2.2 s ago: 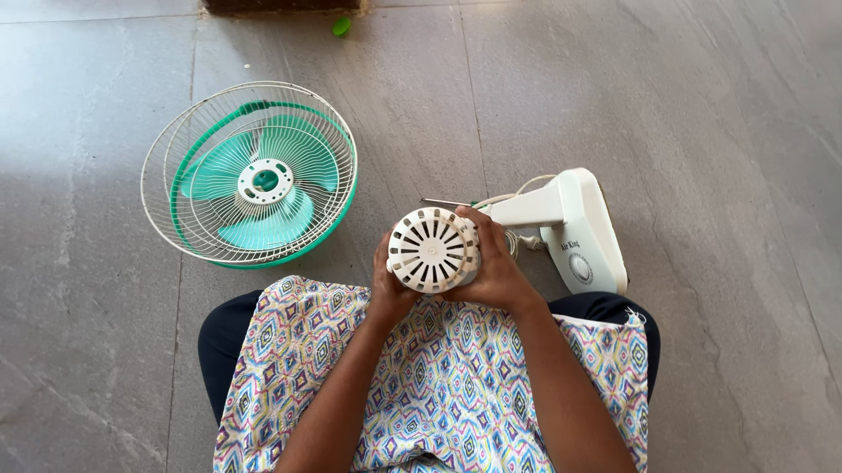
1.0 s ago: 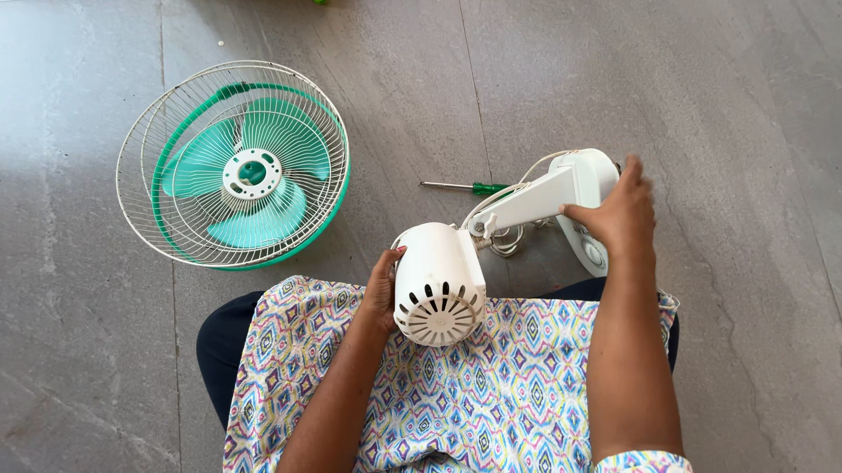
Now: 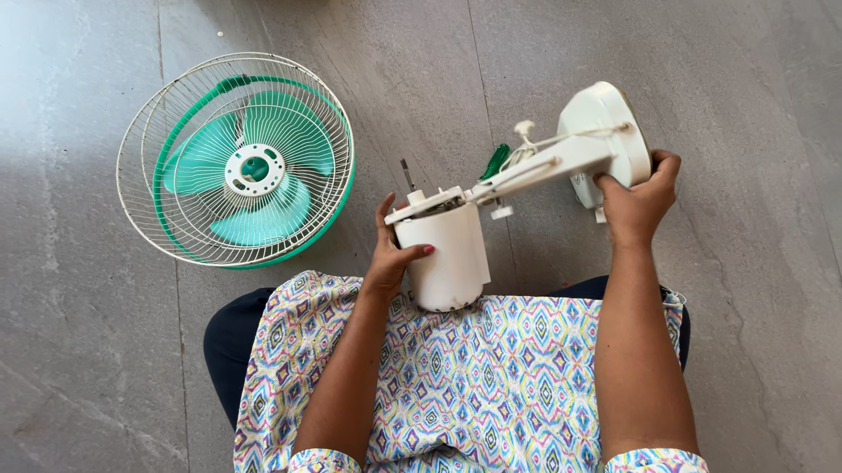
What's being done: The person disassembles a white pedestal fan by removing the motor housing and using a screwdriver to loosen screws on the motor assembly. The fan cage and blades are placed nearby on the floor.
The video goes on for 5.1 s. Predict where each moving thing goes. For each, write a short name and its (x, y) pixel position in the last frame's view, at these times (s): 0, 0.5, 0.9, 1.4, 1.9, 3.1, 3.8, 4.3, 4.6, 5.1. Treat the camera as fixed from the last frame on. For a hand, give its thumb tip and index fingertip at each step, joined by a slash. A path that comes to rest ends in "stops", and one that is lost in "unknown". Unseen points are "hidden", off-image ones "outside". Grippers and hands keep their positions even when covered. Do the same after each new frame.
white vented motor cover: (445, 258) (444, 260) (440, 262) (441, 259) (436, 245) (448, 233) (442, 226) (444, 221) (432, 224) (436, 226)
white fan stand with motor: (563, 158) (555, 158) (550, 162) (546, 160) (521, 127) (489, 118) (486, 120) (491, 125) stops
left hand: (430, 251)/(389, 195) (423, 236)/(389, 204) (404, 219)/(393, 211) (407, 220)/(381, 214) (403, 216)/(386, 211) (390, 228)/(395, 227) (394, 229)/(412, 233) (447, 272)/(389, 227) (452, 263)/(391, 217) (445, 263)/(397, 216)
right hand: (598, 172)/(645, 153) (584, 186)/(657, 172) (437, 282)/(491, 232) (430, 289)/(479, 238) (455, 250)/(466, 233) (434, 283)/(468, 200) (430, 283)/(455, 193) (430, 280)/(456, 185) (445, 296)/(460, 190) (434, 285)/(465, 196)

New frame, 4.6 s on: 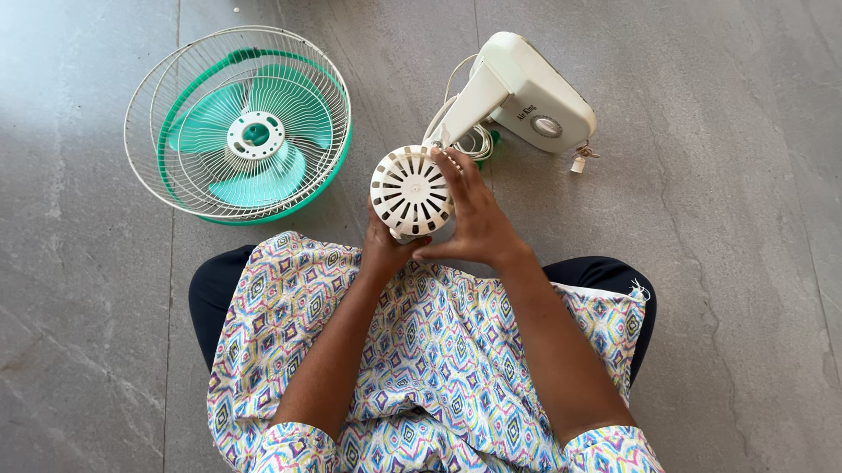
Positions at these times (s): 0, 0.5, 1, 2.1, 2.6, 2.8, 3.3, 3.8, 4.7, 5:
white vented motor cover: (413, 192) (416, 194) (427, 173) (416, 175) (417, 180) (418, 180) (419, 178) (420, 175) (433, 184) (442, 185)
white fan stand with motor: (474, 102) (472, 101) (474, 93) (474, 88) (476, 90) (476, 90) (469, 86) (470, 78) (478, 91) (474, 93)
left hand: (432, 238)/(376, 187) (425, 237)/(382, 186) (404, 219)/(385, 185) (432, 233)/(393, 185) (434, 232)/(395, 182) (431, 238)/(392, 183) (443, 217)/(380, 156) (446, 216)/(383, 159) (435, 224)/(378, 176) (441, 233)/(385, 177)
right hand: (417, 259)/(437, 153) (406, 245)/(440, 157) (420, 231)/(466, 136) (405, 223)/(443, 166) (400, 224)/(436, 176) (401, 222)/(438, 177) (402, 223)/(440, 177) (401, 224)/(446, 172) (415, 234)/(476, 150) (444, 245)/(511, 152)

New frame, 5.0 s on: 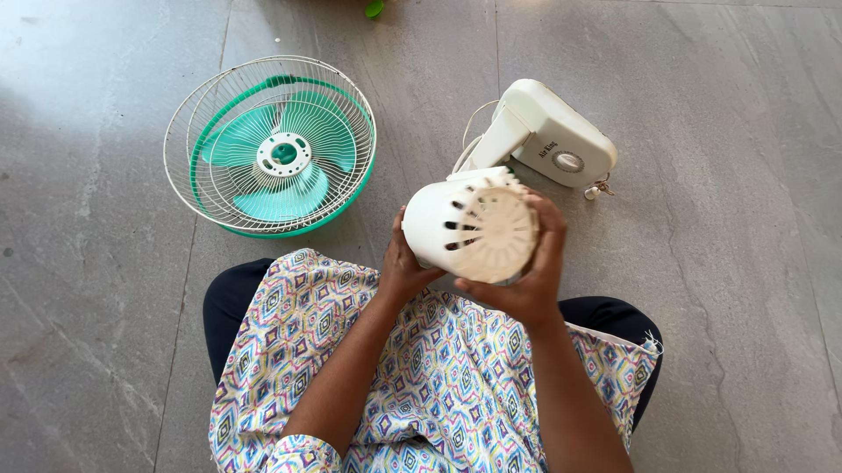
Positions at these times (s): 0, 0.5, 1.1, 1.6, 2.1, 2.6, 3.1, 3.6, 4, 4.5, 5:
white vented motor cover: (470, 226) (591, 188) (457, 204) (252, 176) (268, 178) (242, 165) (225, 156) (236, 154) stops
white fan stand with motor: (500, 139) (500, 145) (513, 144) (513, 144) (513, 144) (513, 144) (513, 144) (536, 136) (521, 119) (502, 79) (499, 67)
green-handled screwdriver: (502, 182) (502, 182) (502, 182) (502, 182) (502, 182) (502, 182) (502, 182) (502, 182) (502, 182) (502, 182) (492, 110)
left hand: (453, 268)/(404, 209) (447, 267)/(408, 212) (446, 268)/(436, 246) (276, 194)/(269, 184) (282, 188)/(266, 184) (261, 204)/(219, 201) (266, 203)/(217, 200) (430, 284)/(409, 215) (443, 266)/(409, 209) (458, 263)/(410, 209) (456, 259)/(406, 206)
right hand: (462, 283)/(535, 200) (666, 230)/(614, 184) (565, 224)/(507, 199) (557, 214)/(534, 219) (562, 213)/(536, 219) (561, 211)/(535, 217) (545, 211)/(526, 215) (487, 252)/(497, 230) (524, 213)/(534, 199) (503, 184)/(504, 170) (497, 186)/(505, 190)

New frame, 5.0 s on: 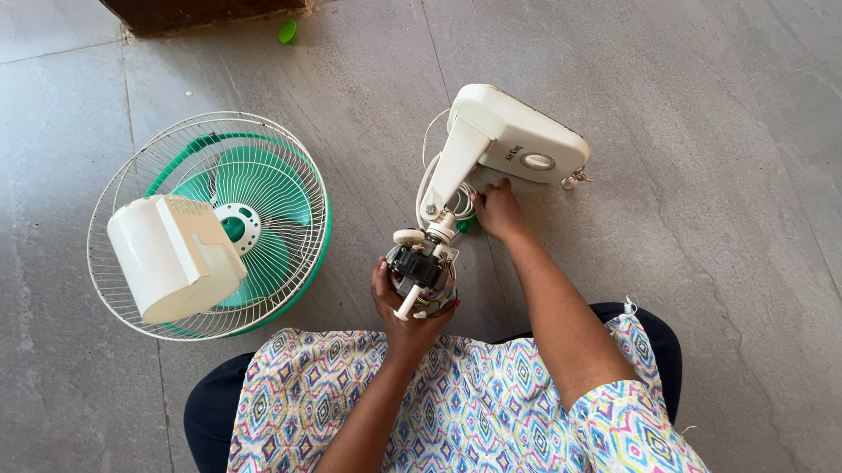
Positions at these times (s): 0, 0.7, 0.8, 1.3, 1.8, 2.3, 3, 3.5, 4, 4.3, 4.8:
white fan stand with motor: (460, 152) (474, 212) (481, 212) (491, 183) (515, 203) (512, 231) (519, 247) (513, 251) (496, 230) stops
green-handled screwdriver: (467, 222) (532, 203) (579, 193) (593, 158) (615, 186) (632, 217) (528, 317) (506, 322) (467, 307) (458, 308) (430, 310)
left hand: (454, 303)/(385, 267) (449, 301)/(387, 271) (449, 302)/(389, 272) (451, 313)/(397, 281) (449, 312)/(377, 267) (442, 309)/(393, 274) (399, 281)/(395, 256) (416, 303)/(380, 248) (416, 291)/(378, 243) stops
right hand: (473, 197)/(482, 197) (548, 167)/(569, 156) (631, 148)/(644, 140) (556, 149)/(597, 112) (571, 188)/(605, 177) (606, 207)/(643, 189) (570, 254)/(567, 274) (560, 266)/(547, 293) (527, 250)/(509, 279) (517, 255)/(499, 284) (463, 255)/(450, 253)

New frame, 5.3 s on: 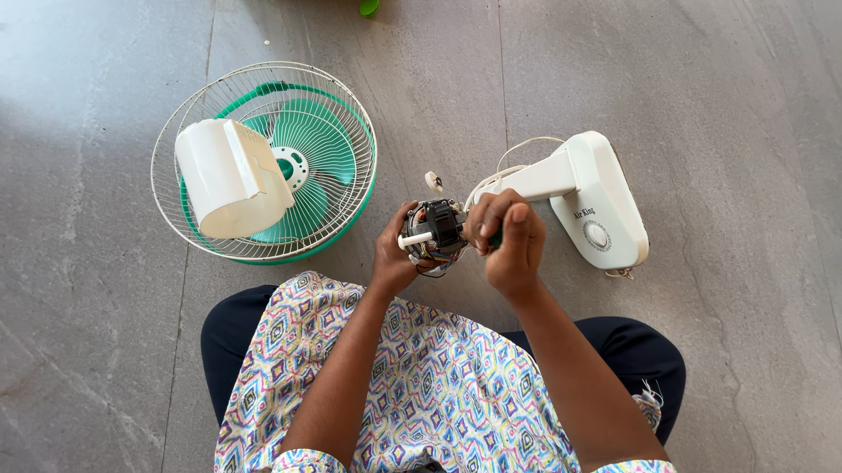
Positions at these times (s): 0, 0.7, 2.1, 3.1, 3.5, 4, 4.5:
green-handled screwdriver: (489, 239) (498, 259) (512, 253) (539, 236) (465, 279) (451, 275) (446, 267)
right hand: (523, 210)/(490, 230) (536, 235)/(505, 261) (557, 226)/(521, 258) (624, 222)/(597, 227) (528, 314)/(506, 313) (482, 311)/(486, 316) (482, 277)/(485, 296)

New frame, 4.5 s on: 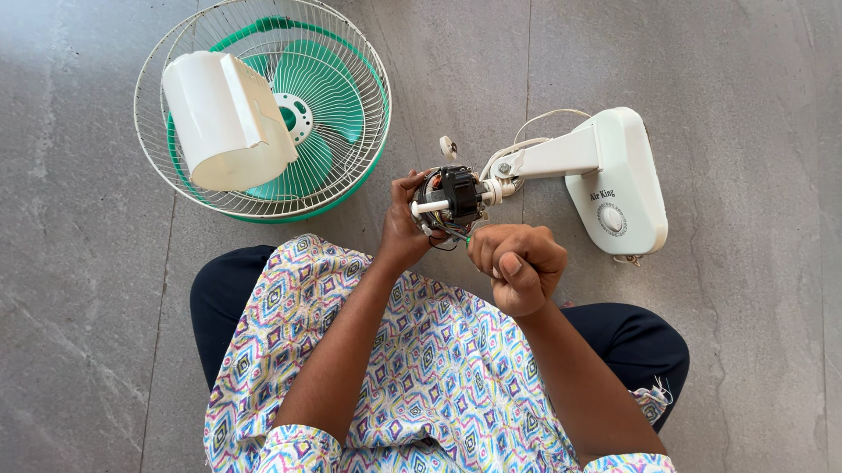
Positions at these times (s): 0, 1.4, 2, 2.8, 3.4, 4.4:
green-handled screwdriver: (470, 242) hidden (478, 222) (460, 228) (445, 233) (444, 220)
right hand: (511, 256)/(508, 276) (492, 211)/(473, 232) (466, 206)/(496, 198) (508, 213)/(492, 245) (497, 218)/(467, 232) (483, 187)/(468, 200)

